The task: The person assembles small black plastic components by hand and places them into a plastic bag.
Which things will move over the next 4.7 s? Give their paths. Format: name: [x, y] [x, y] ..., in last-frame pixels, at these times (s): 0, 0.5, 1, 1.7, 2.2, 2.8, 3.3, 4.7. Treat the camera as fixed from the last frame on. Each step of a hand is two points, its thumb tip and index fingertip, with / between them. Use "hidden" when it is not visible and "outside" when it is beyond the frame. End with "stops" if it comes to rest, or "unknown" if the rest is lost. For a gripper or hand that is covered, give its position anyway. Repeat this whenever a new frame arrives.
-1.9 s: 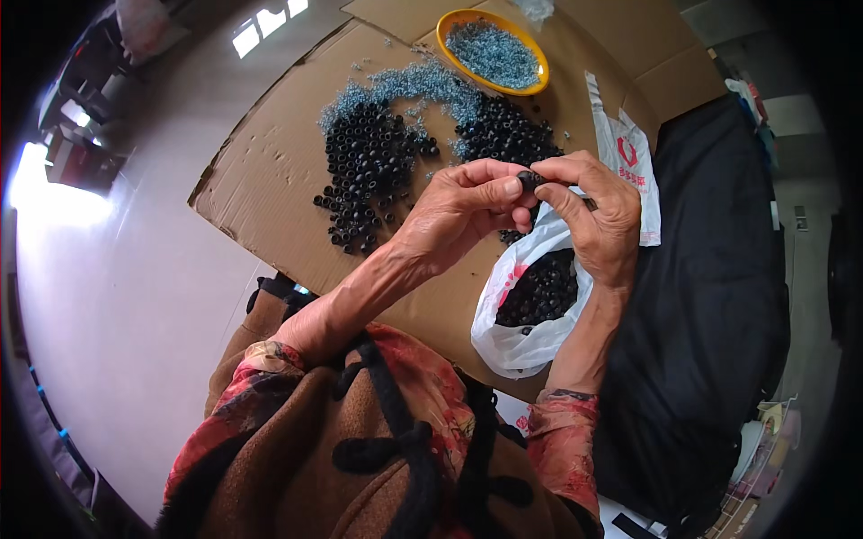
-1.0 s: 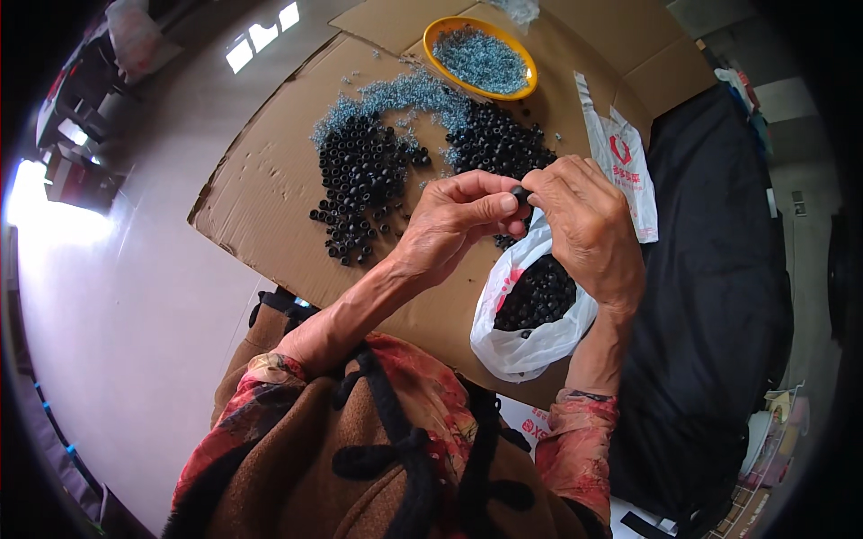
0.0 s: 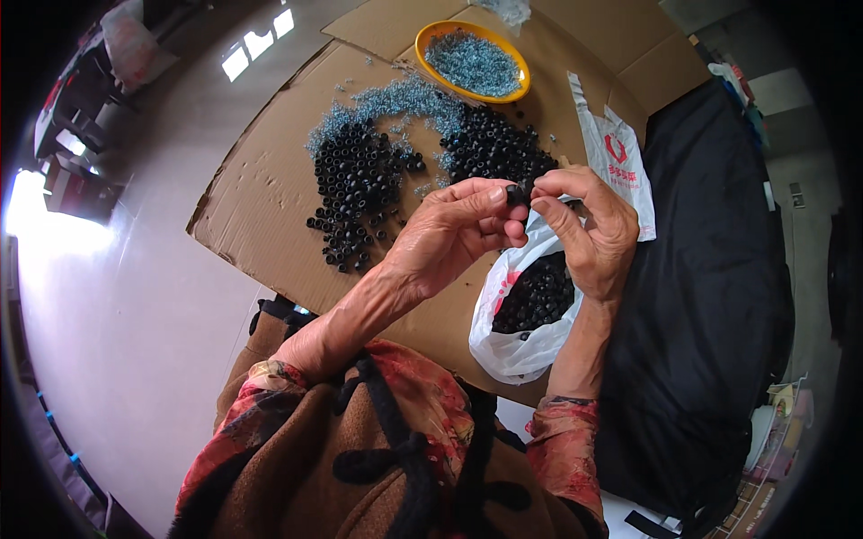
left hand: [494, 188]/[513, 189] [498, 191]/[511, 188] [497, 197]/[513, 192] [492, 198]/[506, 195] [488, 201]/[505, 201] [422, 154]/[434, 155] [413, 169]/[418, 173] [464, 228]/[470, 207]
right hand: [536, 202]/[540, 179] [519, 211]/[533, 183] [521, 217]/[537, 186] [513, 213]/[525, 189] [506, 216]/[515, 199] [536, 268]/[545, 255] [476, 225]/[476, 221] [489, 218]/[468, 212]

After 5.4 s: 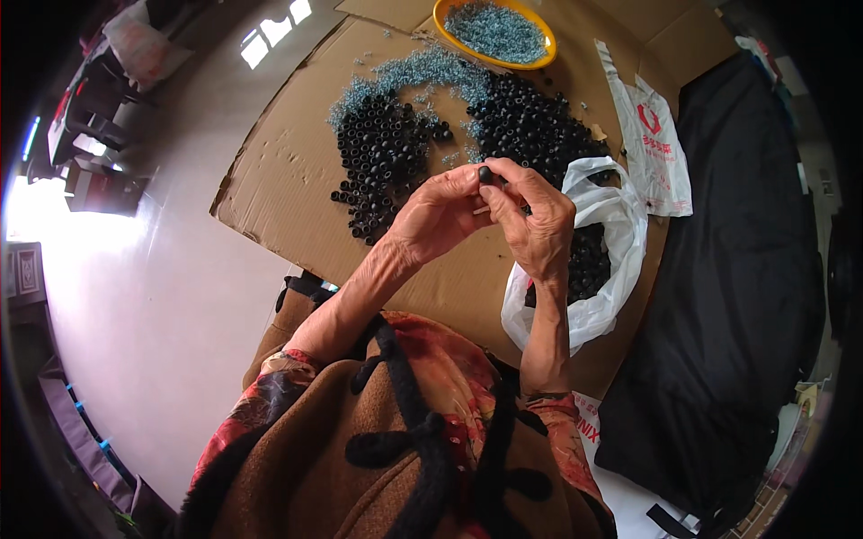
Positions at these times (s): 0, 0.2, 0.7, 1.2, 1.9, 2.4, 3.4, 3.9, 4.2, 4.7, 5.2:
black plastic cap: [485, 174] [488, 176] [491, 180] [484, 160] [442, 145] [448, 150] [493, 162] [482, 164] [483, 168] [479, 163] [484, 157]
small black plastic insert: hidden hidden hidden hidden hidden hidden hidden hidden hidden [495, 210] [512, 190]
left hand: [476, 169]/[495, 171] [474, 172]/[492, 177] [473, 172]/[496, 182] [474, 161]/[486, 170] [428, 143]/[442, 146] [434, 146]/[453, 152] [481, 163]/[493, 169] [470, 162]/[479, 164] [471, 166]/[481, 169] [465, 161]/[476, 173] [467, 155]/[480, 163]
right hand: [487, 188]/[491, 161] [491, 187]/[496, 163] [492, 189]/[499, 165] [520, 176]/[521, 160] [465, 190]/[466, 187] [468, 193]/[471, 192] [494, 170]/[497, 160] [519, 201]/[517, 193] [508, 208]/[509, 202] [504, 211]/[507, 211] [516, 200]/[517, 189]

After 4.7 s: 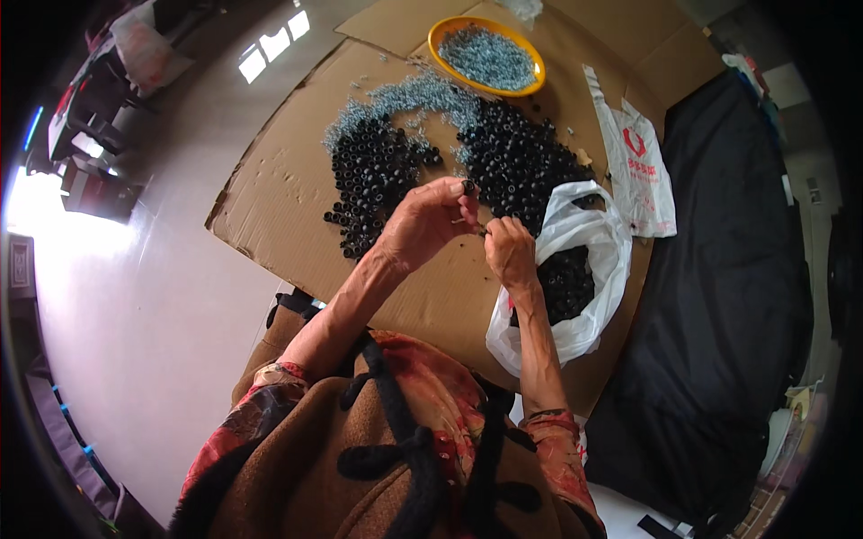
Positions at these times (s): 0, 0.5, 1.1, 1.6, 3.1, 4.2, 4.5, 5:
black plastic cap: [469, 186] [473, 181] [525, 195] [537, 203] [541, 207] [533, 210] [531, 209] [525, 212]
small black plastic insert: [483, 232] [500, 213] [558, 195] [556, 203] [550, 205] [541, 207] [539, 206] hidden
left hand: [455, 184]/[466, 196] [458, 179]/[470, 186] [513, 193]/[528, 201] [520, 202]/[537, 201] [524, 208]/[538, 203] [513, 202]/[524, 206] [514, 201]/[523, 208] [507, 206]/[517, 214]
right hand: [492, 233]/[494, 233] [504, 223]/[504, 212] [561, 199]/[563, 183] [551, 209]/[565, 195] [540, 216]/[556, 199] [530, 220]/[549, 198] [531, 218]/[546, 197] [526, 219]/[534, 200]

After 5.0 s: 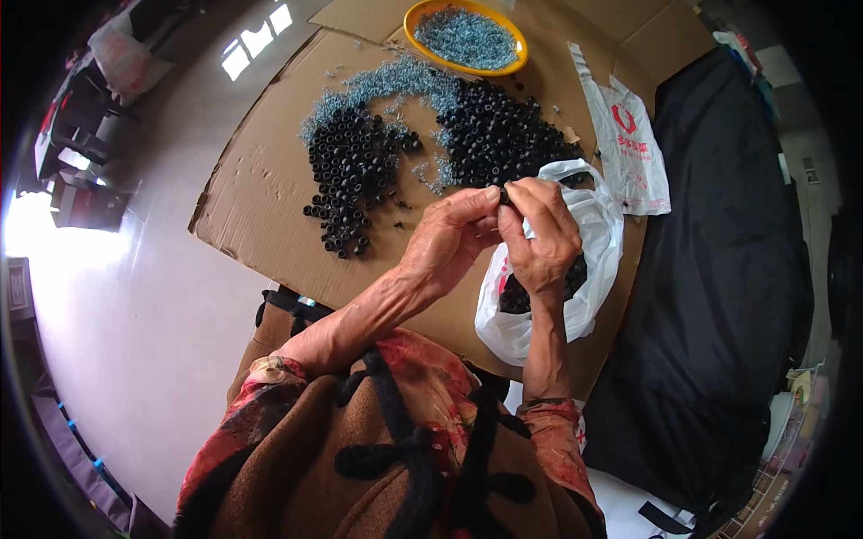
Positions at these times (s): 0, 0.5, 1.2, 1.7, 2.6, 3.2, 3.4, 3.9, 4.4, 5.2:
black plastic cap: hidden hidden [381, 195] [450, 180] [433, 163] [453, 183] [419, 158] [413, 157] [413, 155] [450, 167]
left hand: [486, 190]/[498, 199] [401, 145]/[410, 144] [364, 136]/[374, 134] [440, 176]/[455, 180] [422, 161]/[434, 163] [437, 180]/[456, 180] [406, 159]/[422, 158] [402, 159]/[415, 158] [400, 155]/[417, 156] [433, 169]/[454, 173]
right hand: [507, 203]/[514, 183] [541, 258]/[552, 243] [387, 201]/[385, 191] [453, 188]/[454, 172] [477, 211]/[466, 200] [493, 193]/[491, 179] [466, 207]/[461, 198] [466, 197]/[459, 193] [393, 294]/[393, 282] [504, 173]/[500, 164]

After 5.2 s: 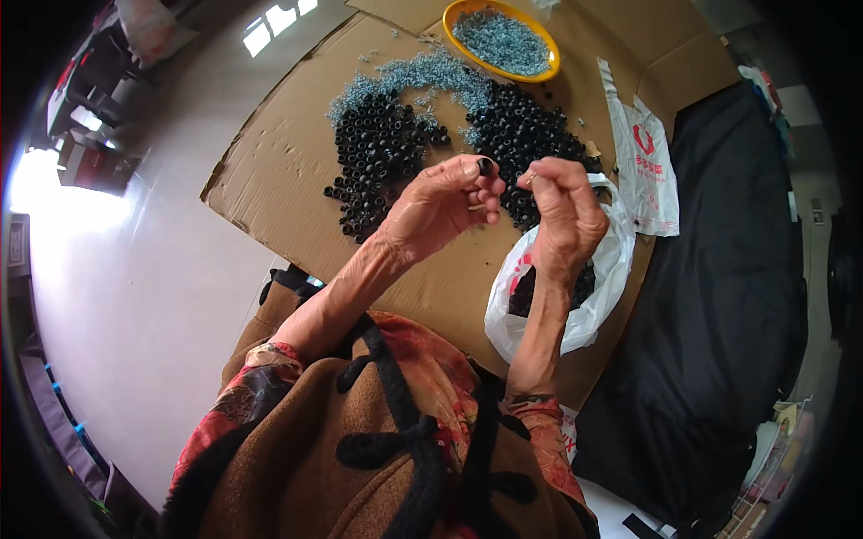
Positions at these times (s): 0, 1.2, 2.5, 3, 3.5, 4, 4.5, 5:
black plastic cap: [485, 166] [486, 148] [528, 189] [538, 196] [549, 197] [556, 200] stops
small black plastic insert: hidden hidden [543, 187] [548, 195] [560, 194] [569, 196] stops
left hand: [470, 165]/[488, 172] [470, 145]/[488, 148] [514, 188]/[528, 184] [519, 197]/[532, 193] [532, 198]/[543, 195] [542, 202]/[551, 198] [539, 196]/[552, 193] [539, 198]/[555, 201]
right hand: [538, 179]/[536, 170] [504, 201]/[503, 190] [548, 183]/[540, 171] [554, 190]/[546, 178] [565, 195]/[561, 177] [568, 202]/[573, 181] [555, 212]/[582, 185] [556, 214]/[581, 190]

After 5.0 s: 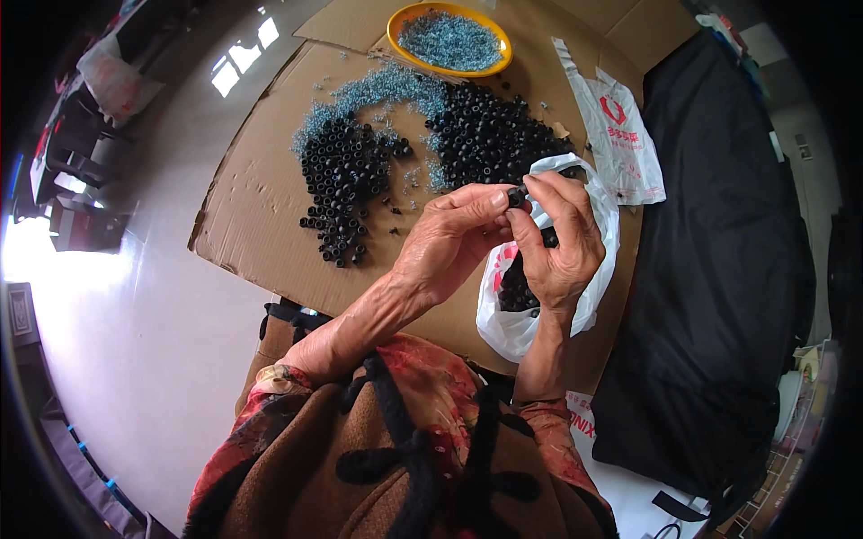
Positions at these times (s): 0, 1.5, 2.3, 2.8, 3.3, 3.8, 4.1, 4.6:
black plastic cap: hidden hidden hidden hidden [410, 175] [453, 188] [457, 188] [460, 191]
left hand: [495, 194]/[513, 193] [400, 148]/[410, 146] [352, 142]/[362, 138] [355, 144]/[365, 141] [373, 154]/[382, 150] [434, 188]/[452, 179] [443, 185]/[460, 184] [441, 185]/[458, 193]
right hand: [514, 206]/[533, 178] [459, 248]/[462, 230] [393, 186]/[382, 181] [402, 183]/[395, 174] [412, 187]/[414, 173] [449, 199]/[464, 178] [457, 199]/[464, 177] [461, 204]/[468, 180]

